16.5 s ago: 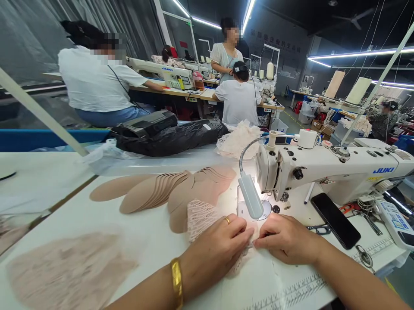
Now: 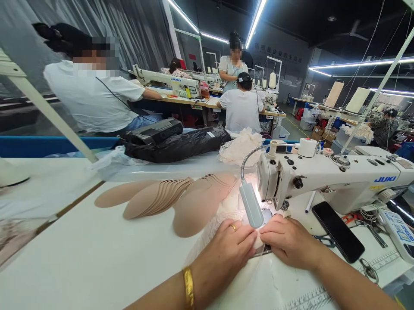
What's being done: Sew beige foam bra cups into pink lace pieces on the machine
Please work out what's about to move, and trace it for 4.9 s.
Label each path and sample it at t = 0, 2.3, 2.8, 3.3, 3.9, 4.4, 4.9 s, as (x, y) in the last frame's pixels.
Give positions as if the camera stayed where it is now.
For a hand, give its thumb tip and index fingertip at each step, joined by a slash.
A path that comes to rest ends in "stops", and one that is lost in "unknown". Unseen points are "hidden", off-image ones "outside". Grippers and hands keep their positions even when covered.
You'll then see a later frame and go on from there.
pink lace piece: (223, 237) (196, 269) (208, 262) (268, 290) (279, 272) (280, 265) (276, 265)
beige foam bra cup: (256, 245) (228, 300) (243, 285) (255, 285) (265, 249) (267, 243) (267, 242)
right hand: (273, 238)/(262, 248) outside/(262, 234) (251, 298)/(268, 233) (265, 260)/(255, 263) (274, 231)/(264, 241) (279, 227)/(271, 238) (280, 226)/(271, 236)

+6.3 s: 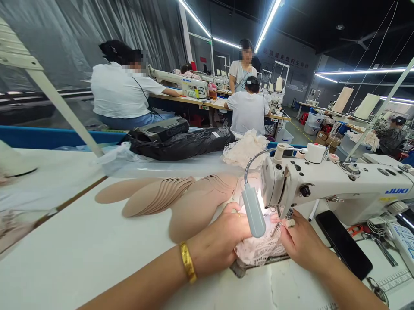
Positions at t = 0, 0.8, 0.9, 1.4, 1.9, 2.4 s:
beige foam bra cup: (259, 234) (254, 248) (255, 248) (251, 260) (255, 248) (256, 247)
left hand: (240, 245)/(252, 248) (246, 290)/(246, 257) (244, 300)/(250, 257) (237, 259)/(247, 263) (241, 240)/(256, 247) (241, 238)/(253, 244)
right hand: (286, 229)/(276, 233) (273, 241)/(268, 237) (269, 247)/(263, 237) (285, 245)/(281, 253) (273, 233)/(270, 236) (276, 230)/(275, 240)

